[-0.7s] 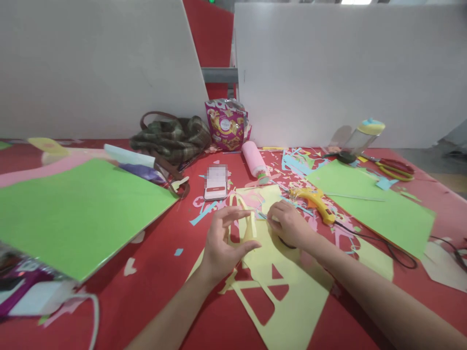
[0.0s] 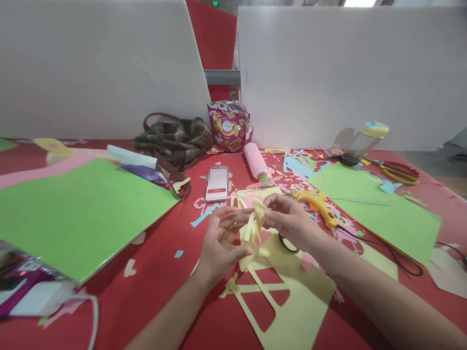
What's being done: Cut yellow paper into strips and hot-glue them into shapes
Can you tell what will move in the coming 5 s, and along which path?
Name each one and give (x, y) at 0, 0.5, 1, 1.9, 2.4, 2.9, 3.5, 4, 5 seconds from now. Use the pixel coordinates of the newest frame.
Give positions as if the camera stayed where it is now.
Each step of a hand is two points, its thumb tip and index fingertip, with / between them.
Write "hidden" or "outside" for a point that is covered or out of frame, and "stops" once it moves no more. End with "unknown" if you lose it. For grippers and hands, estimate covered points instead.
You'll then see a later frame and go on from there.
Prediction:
yellow paper strip with rounded end: (248, 236) (246, 245) (243, 244) (242, 248) (246, 236) (254, 241) (255, 244) stops
yellow paper strip with rounded end: (260, 213) (255, 218) (255, 215) (261, 219) (274, 225) (267, 239) (264, 242) (263, 243) (259, 243)
left hand: (252, 252)/(234, 213) (251, 246)/(236, 212) (246, 244)/(234, 210) (233, 233)/(237, 210) (258, 258)/(237, 219) (262, 265)/(249, 232) (265, 265)/(256, 237) stops
right hand: (264, 215)/(267, 211) (257, 219)/(261, 216) (260, 223)/(256, 216) (266, 231)/(268, 219) (289, 223)/(294, 214) (271, 256)/(274, 234) (269, 262)/(269, 238) (268, 257)/(265, 233) (267, 258)/(260, 232)

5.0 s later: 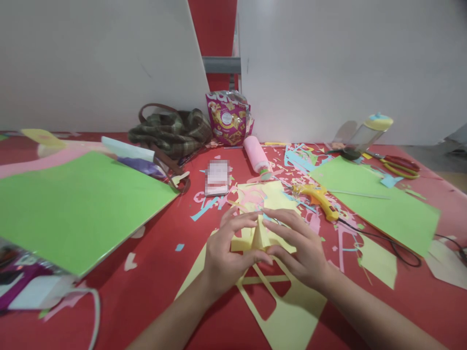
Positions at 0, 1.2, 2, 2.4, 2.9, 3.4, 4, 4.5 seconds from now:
yellow paper strip with rounded end: (262, 236) (263, 237) (262, 235) (261, 234) (261, 233) (261, 233) (266, 245) (263, 240)
left hand: (269, 259)/(258, 229) (271, 270)/(253, 236) (264, 250)/(253, 232) (264, 251)/(252, 233) (266, 253)/(253, 231) (265, 251)/(254, 233) (274, 267)/(261, 241) (265, 260)/(248, 232)
right hand: (270, 251)/(263, 224) (268, 266)/(274, 219) (274, 258)/(269, 234) (276, 261)/(263, 244) (275, 259)/(261, 245) (276, 260)/(260, 246) (277, 252)/(265, 229) (268, 241)/(264, 221)

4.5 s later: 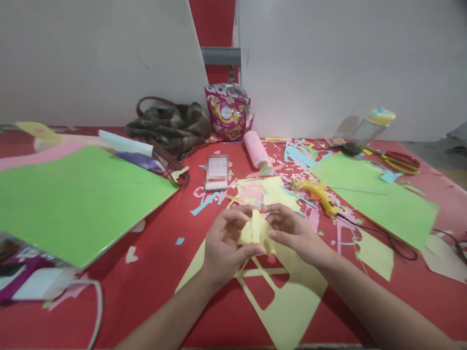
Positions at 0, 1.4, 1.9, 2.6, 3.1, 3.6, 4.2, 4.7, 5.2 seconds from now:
yellow paper strip with rounded end: (251, 231) (271, 237) (280, 257) (281, 270) (281, 274) (280, 275) (280, 273) (278, 216) (283, 259)
yellow paper strip with rounded end: (263, 233) hidden hidden hidden hidden hidden hidden hidden (284, 215)
left hand: (265, 252)/(247, 225) (257, 237)/(267, 240) (262, 240)/(268, 246) (266, 241)/(270, 249) (264, 239)/(271, 246) (264, 240)/(270, 249) (263, 241)/(268, 250) (268, 234)/(264, 232) (266, 238)/(269, 242)
right hand: (267, 234)/(263, 215) (285, 236)/(281, 241) (281, 241)/(276, 246) (281, 240)/(277, 247) (281, 239)/(277, 245) (281, 238)/(276, 245) (282, 241)/(279, 246) (283, 232)/(283, 233) (293, 222)/(291, 224)

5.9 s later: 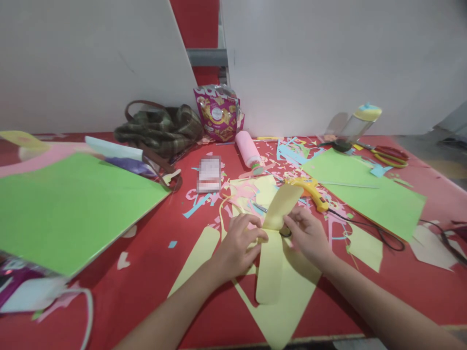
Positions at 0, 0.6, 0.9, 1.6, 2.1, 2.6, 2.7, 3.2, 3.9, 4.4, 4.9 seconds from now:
yellow hot glue gun: (308, 188) (308, 188) (308, 188) (308, 188) (308, 188) (308, 188) (308, 188) (306, 188) (309, 188) (305, 194) (304, 209)
yellow paper strip with rounded end: (269, 266) (275, 271) (275, 271) (271, 274) (274, 274) (254, 221) (251, 222) (247, 225) (246, 223) (246, 219) (249, 225)
yellow paper strip with rounded end: (282, 205) (269, 213) (269, 214) (263, 212) (260, 213) hidden hidden hidden hidden hidden hidden
left hand: (258, 241)/(265, 243) (263, 248)/(267, 242) (261, 248)/(266, 242) (260, 247)/(266, 241) (262, 248)/(266, 240) (253, 224)/(255, 221) (250, 222)/(251, 221) (243, 217)/(247, 219) (240, 216)/(245, 221) (235, 218)/(243, 220) (239, 223)/(248, 222)
right hand: (286, 218)/(287, 224) (278, 227)/(282, 236) (278, 228)/(280, 233) (280, 235)/(276, 244) (279, 228)/(270, 219) (278, 229)/(267, 227) (287, 217)/(278, 214) (309, 198)/(314, 200) (303, 205)/(297, 199) (295, 216)/(292, 214) (294, 224)/(287, 222)

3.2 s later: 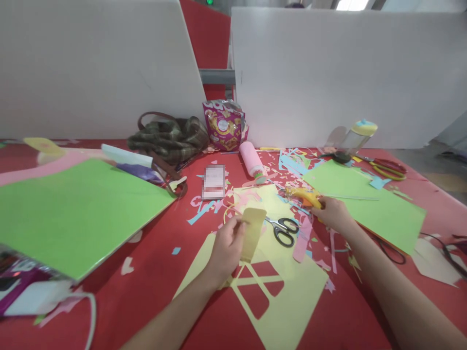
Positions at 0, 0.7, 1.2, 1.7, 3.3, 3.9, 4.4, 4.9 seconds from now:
yellow hot glue gun: (307, 197) (310, 198) (307, 204) (305, 218) (305, 218) (303, 214) (302, 210) (304, 200)
right hand: (310, 208)/(315, 210) (305, 215)/(299, 208) (297, 225)/(294, 223) (296, 233)/(289, 231) (299, 232)/(300, 238) unknown

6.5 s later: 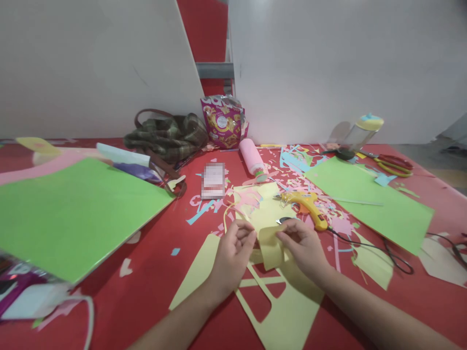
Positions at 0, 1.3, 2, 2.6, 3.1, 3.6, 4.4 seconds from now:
yellow paper strip with rounded end: (271, 247) (268, 243) (267, 243) (264, 239) (265, 228) (262, 231) (261, 231)
left hand: (256, 233)/(254, 231) (259, 236)/(264, 225) (260, 237)/(264, 231) (255, 229)/(256, 226) (244, 222)/(241, 219) (240, 224)/(242, 223) (242, 221)/(243, 222)

